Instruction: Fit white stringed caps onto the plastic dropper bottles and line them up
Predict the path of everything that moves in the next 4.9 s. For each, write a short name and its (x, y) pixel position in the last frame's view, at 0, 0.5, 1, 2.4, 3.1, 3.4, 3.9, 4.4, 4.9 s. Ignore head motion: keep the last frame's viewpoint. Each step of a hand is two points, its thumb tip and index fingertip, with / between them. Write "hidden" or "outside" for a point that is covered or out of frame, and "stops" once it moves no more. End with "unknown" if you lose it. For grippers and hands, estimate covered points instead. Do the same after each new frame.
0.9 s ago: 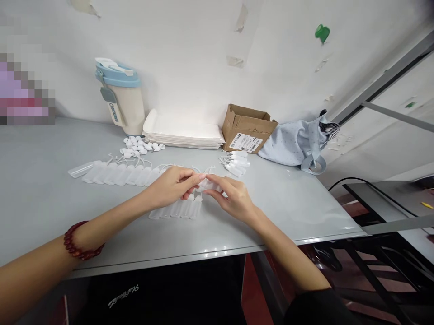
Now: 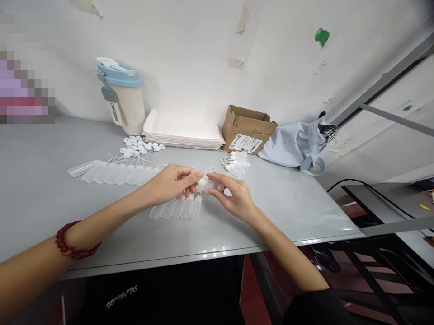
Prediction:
translucent dropper bottle with white stringed cap: (209, 184) (210, 185) (210, 184) (210, 183) (210, 184) (211, 184) (221, 170) (251, 150) (240, 154)
left hand: (207, 177)/(198, 191) (206, 186)/(201, 195) (205, 186)/(206, 187) (206, 185)/(207, 185) (203, 186)/(198, 197) (204, 185)/(200, 193) (200, 173)/(200, 168) (190, 164)/(190, 160) (184, 158)/(184, 156)
right hand: (206, 192)/(205, 177) (208, 190)/(204, 179) (208, 189)/(205, 176) (208, 189)/(206, 175) (207, 190)/(205, 176) (207, 189)/(205, 174) (218, 173)/(227, 154) (253, 152)/(255, 152) (248, 155)/(244, 152)

